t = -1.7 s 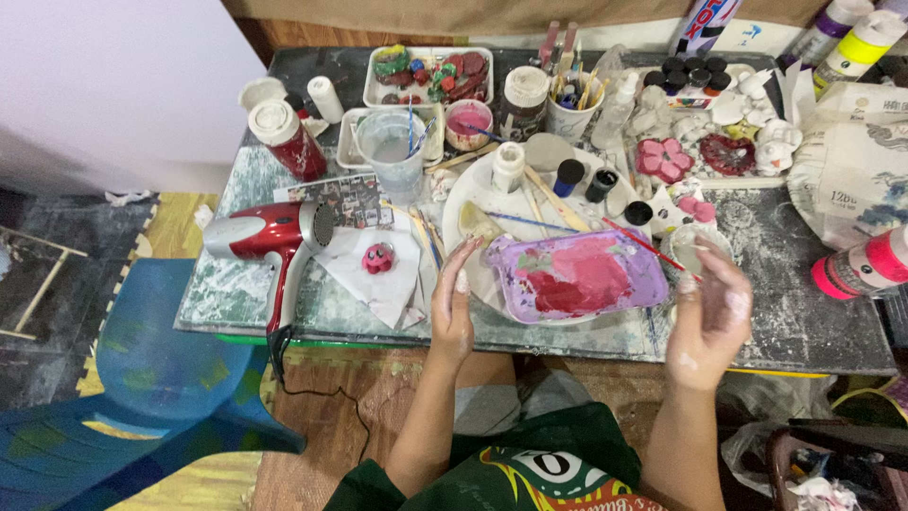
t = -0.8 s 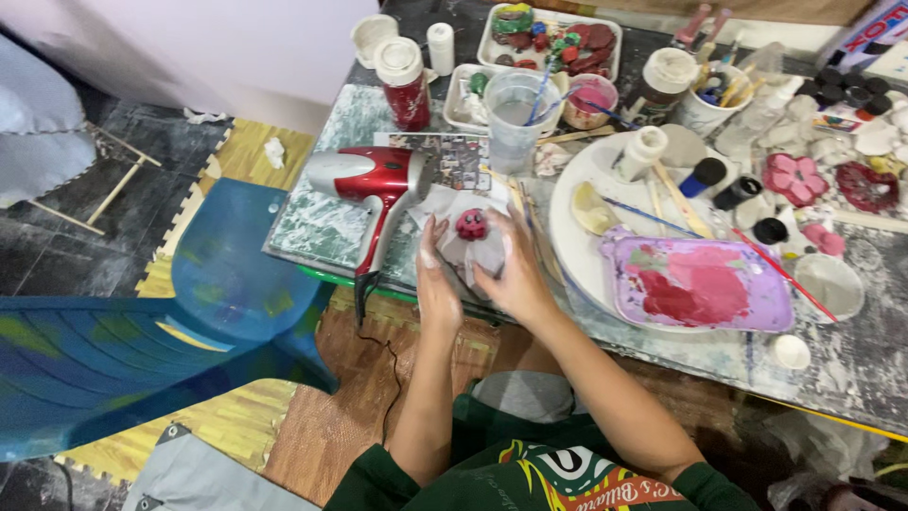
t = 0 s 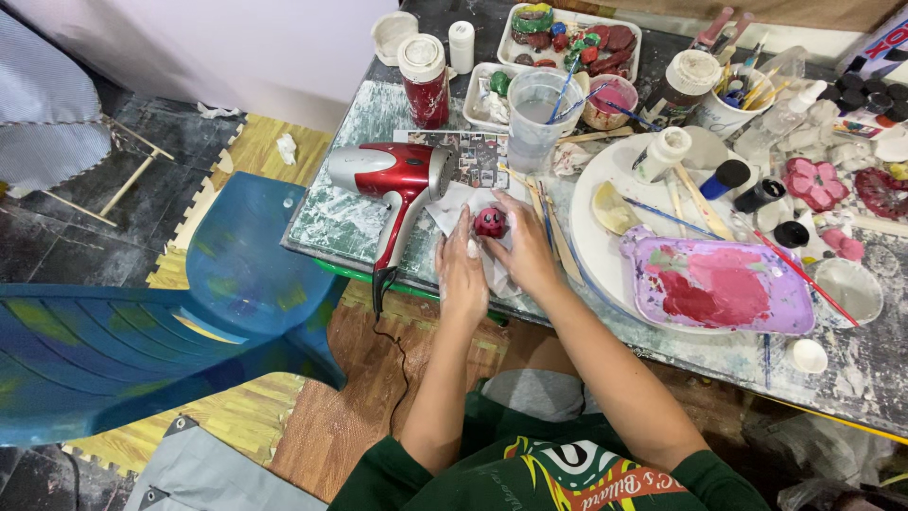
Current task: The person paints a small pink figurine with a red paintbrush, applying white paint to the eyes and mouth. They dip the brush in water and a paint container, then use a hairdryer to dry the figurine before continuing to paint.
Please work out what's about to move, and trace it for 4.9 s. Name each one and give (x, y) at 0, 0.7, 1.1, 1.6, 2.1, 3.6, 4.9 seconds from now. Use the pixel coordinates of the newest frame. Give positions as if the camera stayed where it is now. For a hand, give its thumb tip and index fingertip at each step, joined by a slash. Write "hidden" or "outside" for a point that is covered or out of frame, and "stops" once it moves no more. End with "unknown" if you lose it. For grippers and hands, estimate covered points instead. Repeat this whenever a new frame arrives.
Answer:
small pink figurine: (491, 223) (539, 224) (713, 284) (812, 320) (736, 308) (604, 223) (582, 238)
red paintbrush: (802, 274) (802, 274) (802, 274) (802, 274) (802, 274) (776, 274) (636, 82)
left hand: (472, 251)/(464, 210) (429, 246)/(477, 206) (541, 253)/(578, 219) (678, 276)/(729, 273) (697, 278)/(743, 280) (582, 214)/(625, 209) (558, 230)/(604, 225)
right hand: (484, 241)/(498, 192) (526, 255)/(586, 186) (767, 318)/(681, 212) (777, 347)/outside (725, 341)/(816, 295) (819, 311)/(823, 300) (640, 69)/(646, 67)

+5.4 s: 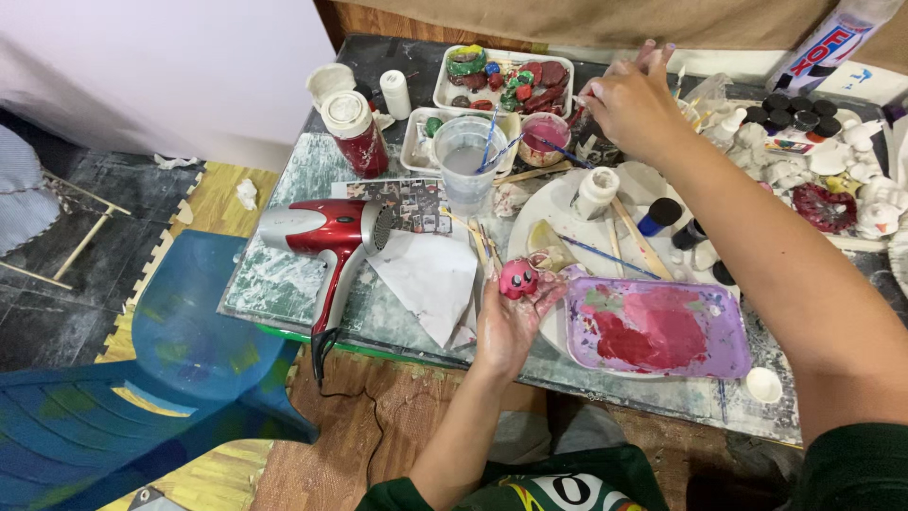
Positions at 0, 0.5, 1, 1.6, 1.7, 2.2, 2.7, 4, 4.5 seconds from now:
small pink figurine: (518, 278) (515, 283) (517, 282) (519, 283) (518, 282) (516, 284) (484, 283) (536, 289) (574, 284)
red paintbrush: (576, 114) (570, 115) (554, 109) (551, 108) (559, 109) (568, 94) (533, 155) outside outside
left hand: (494, 275)/(537, 263) (490, 278)/(534, 265) (493, 277)/(537, 262) (495, 276)/(539, 261) (494, 274)/(539, 259) (492, 276)/(539, 262) (459, 278)/(505, 263) (510, 277)/(557, 261) (547, 266)/(603, 260)
right hand: (588, 98)/(593, 99) (586, 106)/(585, 110) (573, 101)/(568, 98) (570, 93)/(570, 96) (571, 96)/(571, 99) (572, 76)/(577, 84) (534, 147)/(543, 147) outside outside

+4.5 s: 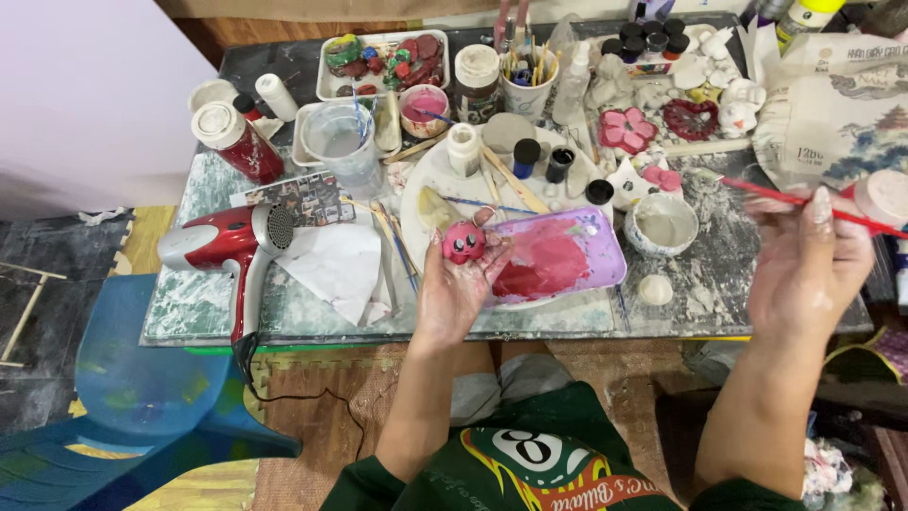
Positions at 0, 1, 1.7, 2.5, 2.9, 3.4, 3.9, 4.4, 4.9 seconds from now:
small pink figurine: (464, 243) (469, 220) (465, 220) (463, 219) (463, 219) (460, 220) (461, 220) (455, 222) (462, 228)
red paintbrush: (816, 207) (477, 105) (499, 89) (558, 69) (486, 103) (560, 84) (555, 112) (521, 89) (570, 123)
left hand: (435, 231)/(486, 215) (444, 211)/(491, 199) (439, 213)/(484, 199) (438, 211)/(482, 198) (440, 213)/(483, 199) (436, 215)/(480, 196) (436, 212)/(481, 197) (432, 218)/(477, 199) (435, 223)/(484, 204)
right hand: (819, 209)/(800, 211) (470, 124)/(480, 118) (486, 100)/(505, 103) (547, 60)/(550, 65) (475, 120)/(488, 118) (555, 76)/(556, 82) (545, 112)/(548, 109) (512, 91)/(513, 97) (588, 111)/(578, 112)

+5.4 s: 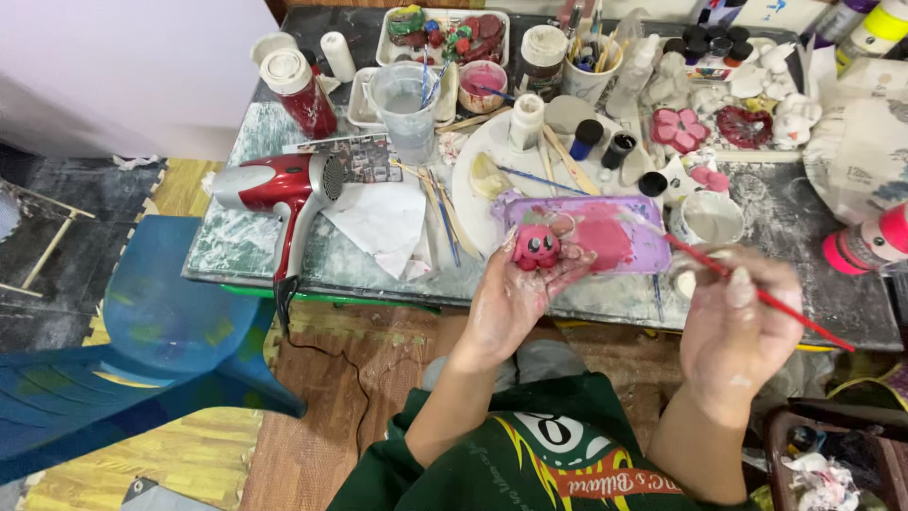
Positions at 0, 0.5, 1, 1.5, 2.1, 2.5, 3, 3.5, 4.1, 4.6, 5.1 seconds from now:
small pink figurine: (536, 247) (570, 305) (581, 312) (582, 315) (581, 322) (581, 321) (581, 320) (580, 320) (550, 294) (489, 239) (483, 236)
red paintbrush: (738, 280) (742, 401) (758, 395) (780, 428) (758, 438) (755, 439) (753, 438) (750, 436) (818, 349) (582, 66) (583, 57)
left hand: (509, 240)/(562, 230) (543, 288)/(604, 282) (551, 290)/(615, 278) (553, 295)/(596, 285) (555, 311)/(599, 289) (558, 311)/(599, 290) (556, 312)/(593, 286) (555, 312)/(594, 286) (523, 283)/(567, 266) (463, 232)/(493, 215) (457, 230)/(483, 212)
right hand: (739, 281)/(744, 273) (704, 378)/(737, 378) (704, 358)/(722, 362) (706, 380)/(734, 380) (674, 376)/(706, 382) (669, 375)/(686, 379) (668, 376)/(694, 380) (666, 375)/(696, 378) (741, 302)/(757, 307) (560, 85)/(570, 85) (556, 80)/(569, 84)

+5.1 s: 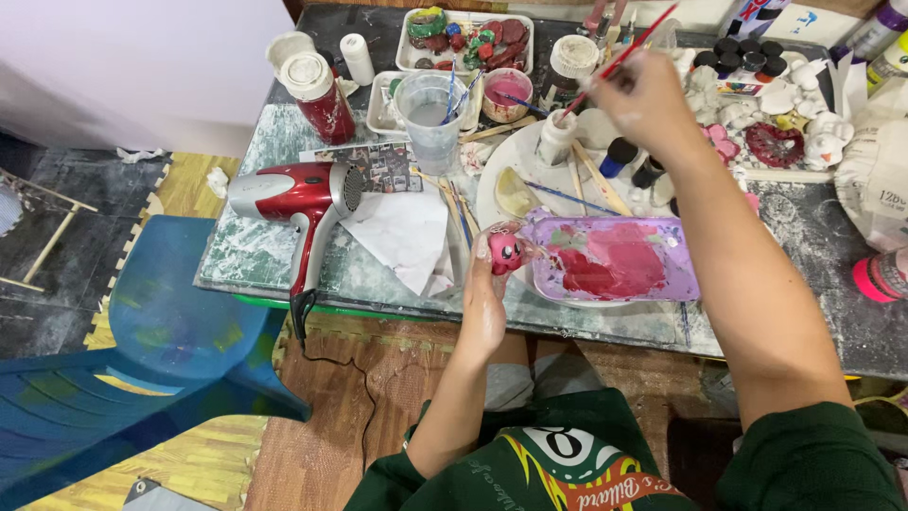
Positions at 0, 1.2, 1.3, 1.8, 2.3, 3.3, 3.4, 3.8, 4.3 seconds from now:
small pink figurine: (505, 253) (615, 355) (617, 354) (624, 360) (617, 349) (592, 305) stops
red paintbrush: (617, 61) (892, 507) outside outside outside (741, 412) (736, 415) (732, 412) (725, 415)
left hand: (478, 247)/(505, 226) (585, 339)/(639, 319) (587, 341)/(630, 315) (594, 351)/(632, 321) (587, 341)/(631, 316) (568, 291)/(604, 276) stops
right hand: (587, 84)/(600, 89) (851, 470)/(835, 442) (824, 469)/(818, 446) (761, 475)/(749, 451) (742, 463)/(738, 446) (686, 366)/(695, 368) (681, 366)/(688, 366) (677, 364)/(690, 366) (671, 361)/(685, 367)

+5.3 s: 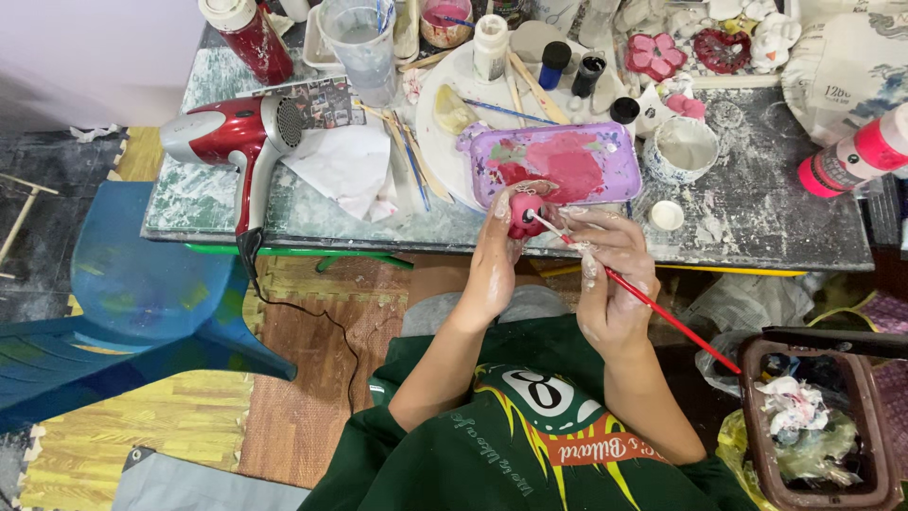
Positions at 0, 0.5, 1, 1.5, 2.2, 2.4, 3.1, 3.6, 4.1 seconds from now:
small pink figurine: (526, 214) (524, 215) (480, 201) (398, 169) (392, 153) (391, 144) (338, 84) stops
red paintbrush: (637, 294) (641, 288) (713, 218) outside outside outside (364, 4) outside outside
left hand: (502, 203)/(539, 185) (500, 200)/(539, 185) (453, 194)/(489, 179) (370, 162)/(405, 146) (367, 150)/(397, 133) (365, 141)/(398, 125) (319, 91)/(328, 66) (322, 96)/(331, 72) (321, 95)/(338, 71)
right hand: (587, 249)/(596, 249) (592, 248)/(604, 250) (664, 192)/(668, 201) outside (361, 7)/(367, 1) (381, 11)/(385, 3) (360, 3)/outside outside (356, 3)/outside

